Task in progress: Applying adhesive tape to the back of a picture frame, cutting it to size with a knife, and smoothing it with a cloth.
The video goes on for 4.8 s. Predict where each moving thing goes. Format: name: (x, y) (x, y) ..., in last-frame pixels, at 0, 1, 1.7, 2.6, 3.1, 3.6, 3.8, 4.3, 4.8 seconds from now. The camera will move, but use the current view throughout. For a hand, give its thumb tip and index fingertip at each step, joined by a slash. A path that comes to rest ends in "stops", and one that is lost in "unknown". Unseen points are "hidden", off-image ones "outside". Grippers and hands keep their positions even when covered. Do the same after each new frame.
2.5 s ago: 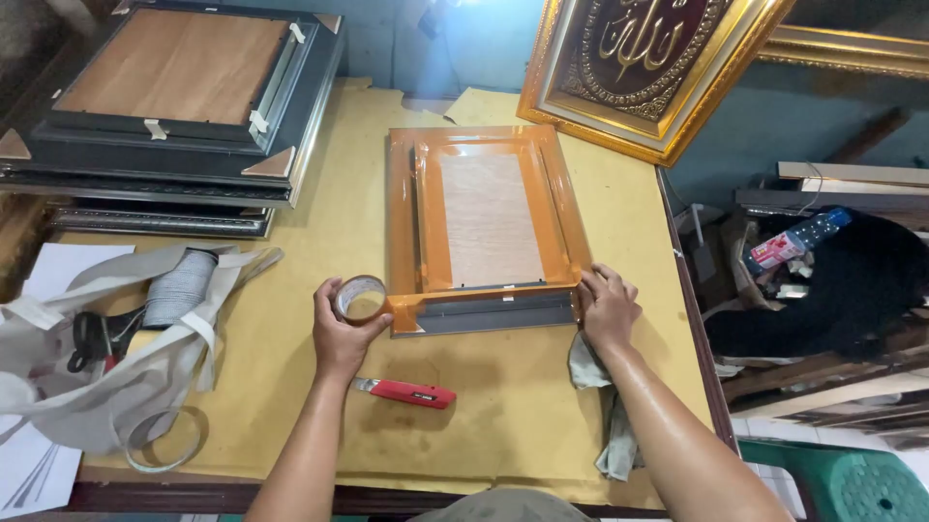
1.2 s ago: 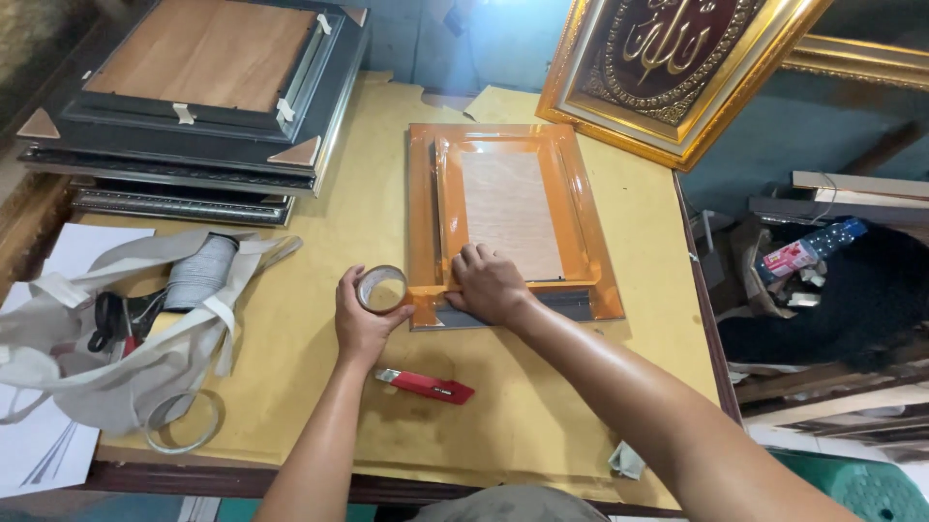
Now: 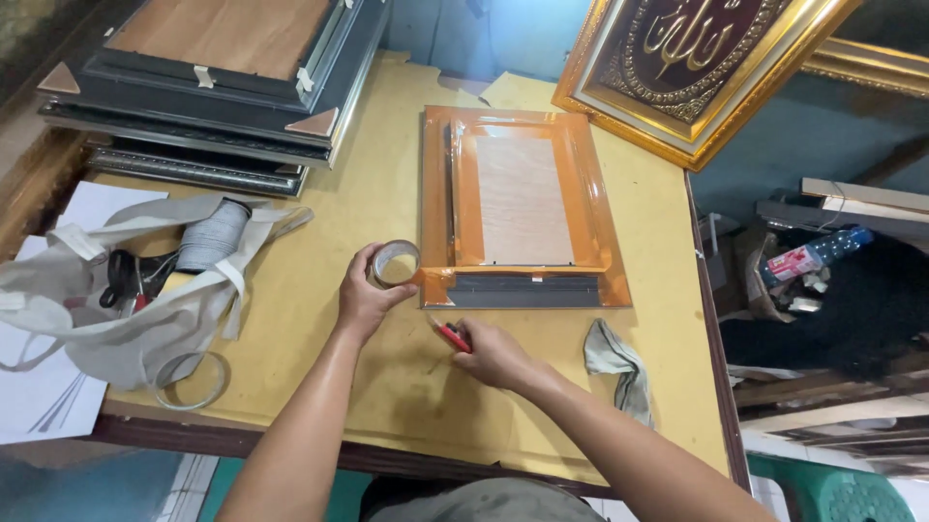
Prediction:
roll of brown adhesive tape: (395, 264) (398, 265) (375, 257) stops
red utility knife: (451, 335) (455, 309) (496, 315) (499, 321) (498, 320) (499, 321) (500, 321) (496, 330) (509, 332)
left hand: (419, 292)/(382, 246) (422, 294)/(387, 247) (423, 289)/(428, 266) (445, 261)/(444, 255) (448, 253)/(449, 236) (457, 253)/(451, 234) (465, 256)/(454, 234) (469, 259)/(452, 242) (471, 264)/(450, 246)
right hand: (457, 359)/(460, 343) (437, 293)/(440, 300) (516, 321)/(505, 297) (520, 322)/(505, 300) (519, 322)/(505, 301) (520, 322)/(505, 301) (520, 322)/(507, 299) (518, 331)/(505, 306) (634, 258)/(628, 261)

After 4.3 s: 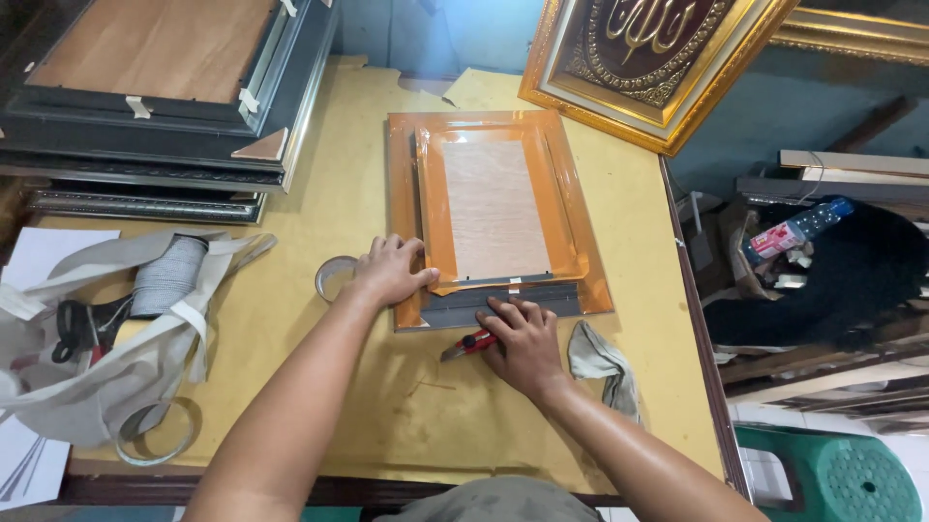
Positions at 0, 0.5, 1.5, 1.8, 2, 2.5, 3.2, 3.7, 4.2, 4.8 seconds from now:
small grey cloth: (604, 368) (604, 368) (604, 368) (604, 368) (604, 368) (604, 368) (598, 393) (464, 321) (571, 375) (557, 363)
left hand: (439, 272)/(421, 254) (441, 278)/(418, 260) (437, 281)/(411, 265) (432, 278)/(428, 268) (424, 301)/(435, 290) (438, 284)/(426, 274) (434, 285)/(424, 261) (432, 284)/(425, 260) (431, 284)/(424, 257) (428, 292)/(425, 259)
right hand: (495, 343)/(479, 319) (610, 255)/(605, 258) (558, 281)/(573, 291) (583, 296)/(579, 271) (575, 300)/(574, 279) (568, 277)/(581, 270) (582, 334)/(574, 321) (458, 322)/(441, 286) (553, 313)/(548, 280) (546, 307)/(529, 279)

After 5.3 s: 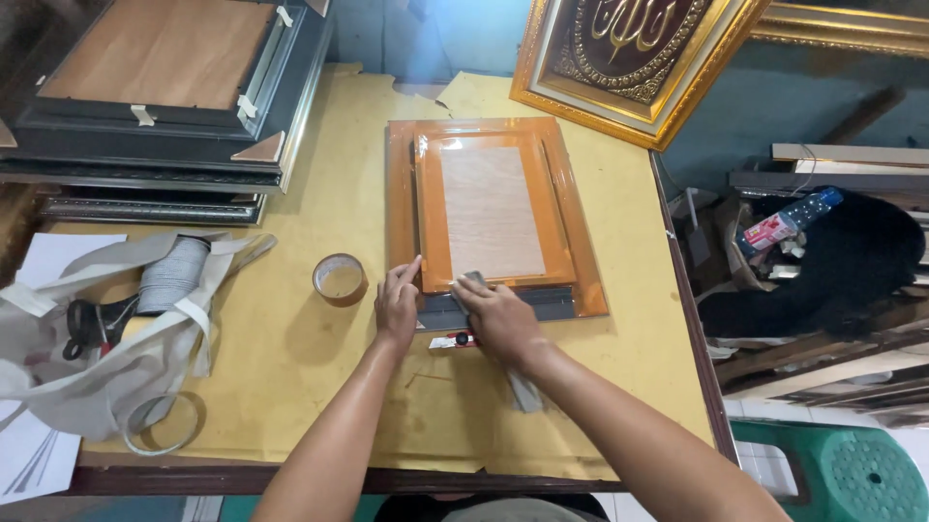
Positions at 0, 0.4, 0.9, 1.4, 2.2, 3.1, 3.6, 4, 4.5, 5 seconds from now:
roll of brown adhesive tape: (340, 280) (340, 280) (340, 280) (344, 277) (415, 315) (430, 309) (458, 316) (369, 311) (399, 283) (406, 273)
small grey cloth: (501, 341) (451, 283) (574, 348) (592, 401) stops
left hand: (412, 290)/(422, 258) (422, 276)/(422, 256) (441, 280)/(422, 257) (358, 317)/(351, 284) (431, 349)/(426, 349) (444, 340)/(439, 339) (466, 346)/(460, 339) (409, 329)/(386, 301) (432, 285)/(381, 262) (437, 281)/(391, 248)
right hand: (476, 313)/(455, 287) (453, 320)/(433, 277) (589, 322)/(573, 276) (547, 334)/(559, 344) (469, 324)/(455, 276) (468, 313)/(467, 292) (483, 312)/(482, 307) (585, 248)/(585, 251) (580, 259)/(584, 263) (580, 266)/(587, 272)

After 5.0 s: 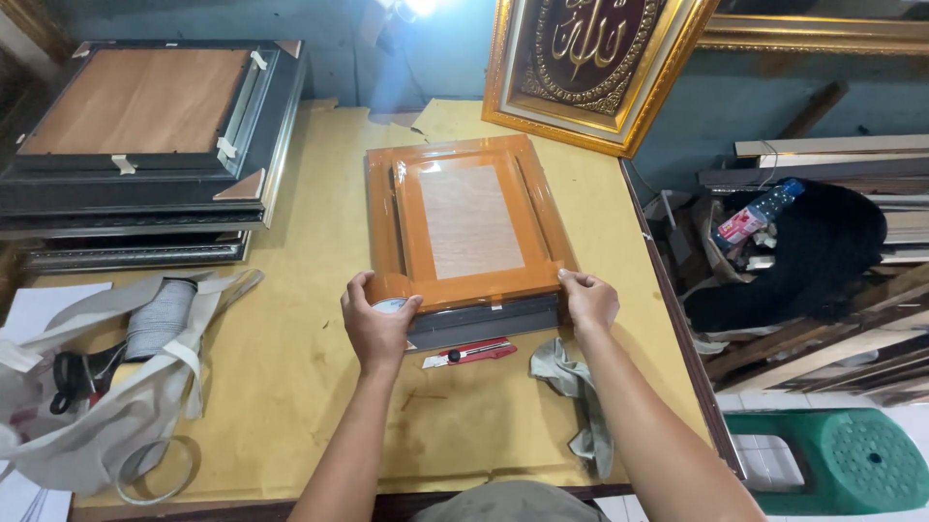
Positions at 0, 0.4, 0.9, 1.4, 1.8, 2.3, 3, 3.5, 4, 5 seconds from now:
roll of brown adhesive tape: (388, 296) (389, 296) (387, 299) (389, 301) (387, 301) (384, 291) (380, 299) (366, 299) (375, 304) (384, 305)
small grey cloth: (578, 399) (578, 399) (578, 399) (578, 399) (578, 399) (578, 399) (578, 399) (578, 399) (578, 399) (552, 373)
left hand: (419, 301)/(371, 273) (418, 303)/(372, 273) (415, 302)/(368, 276) (416, 305)/(370, 277) (416, 304)/(369, 279) (406, 292)/(378, 268) (399, 310)/(377, 281) (390, 298)/(362, 277) (397, 313)/(373, 286) (398, 311)/(387, 284)
right hand: (559, 274)/(566, 280) (555, 274)/(561, 281) (533, 300)/(542, 276) (572, 283)/(564, 285) (558, 272)/(556, 272) (557, 274)/(553, 272) (556, 271)/(554, 271) (555, 273)/(553, 273) (555, 273)/(554, 273) (545, 319)/(534, 300)

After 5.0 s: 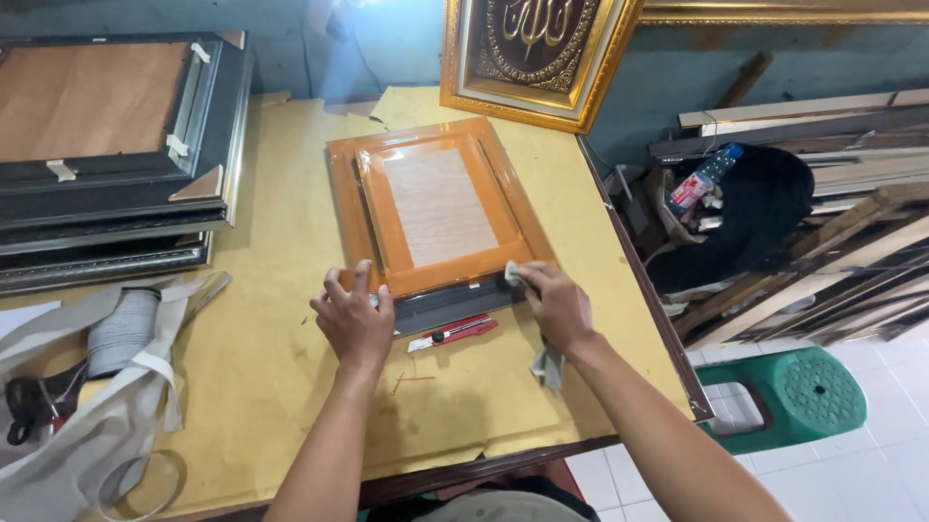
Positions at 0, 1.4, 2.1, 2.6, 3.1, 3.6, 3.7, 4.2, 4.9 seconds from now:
roll of brown adhesive tape: (366, 290) (365, 287) (349, 287) (360, 280) (355, 275) (342, 286) stops
small grey cloth: (540, 331) (531, 285) (424, 305) (436, 297) (436, 296) (436, 296) (436, 295) (421, 295) (430, 303)
left hand: (380, 295)/(367, 269) (389, 294)/(365, 268) (362, 289)/(352, 270) (384, 284)/(378, 258) (379, 270)/(364, 247) (359, 284)/(345, 264) stops
right hand: (524, 288)/(512, 271) (535, 280)/(511, 246) (413, 323)/(397, 276) (432, 294)/(410, 264) (438, 292)/(408, 262) (438, 295)/(409, 262) (438, 297)/(411, 263) (418, 303)/(396, 267) (429, 319)/(408, 268)

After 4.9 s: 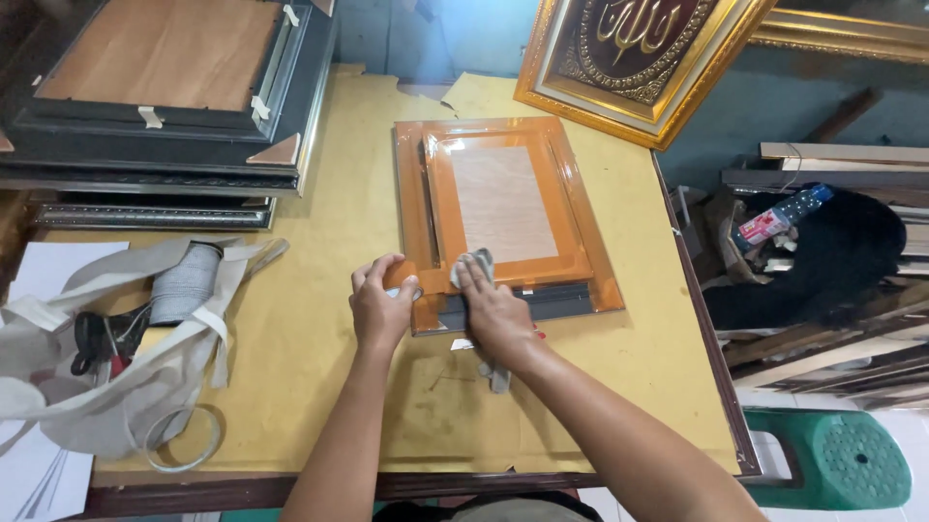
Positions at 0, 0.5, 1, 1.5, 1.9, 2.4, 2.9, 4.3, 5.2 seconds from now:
roll of brown adhesive tape: (398, 280) (398, 282) (400, 284) (399, 285) (397, 284) (396, 284) (394, 284) (360, 300) (534, 329)
red utility knife: (493, 341) (493, 341) (493, 341) (493, 341) (486, 348) (462, 319) (438, 311) (441, 270) (586, 396)
small grey cloth: (482, 307) (527, 316) (580, 303) (610, 344) (607, 325) stops
left hand: (414, 282)/(402, 260) (411, 282)/(400, 261) (412, 282)/(399, 261) (410, 282)/(398, 260) (408, 281)/(391, 256) (407, 281)/(392, 258) (406, 282)/(390, 260) (349, 305)/(344, 315) (557, 361)/(538, 345)
right hand: (479, 323)/(464, 267) (521, 319)/(509, 270) (595, 283)/(577, 246) (571, 327)/(574, 337) (495, 364)/(497, 343) (448, 317)/(463, 328) (421, 318)/(440, 330) (439, 307)/(457, 281) (563, 323)/(560, 295)

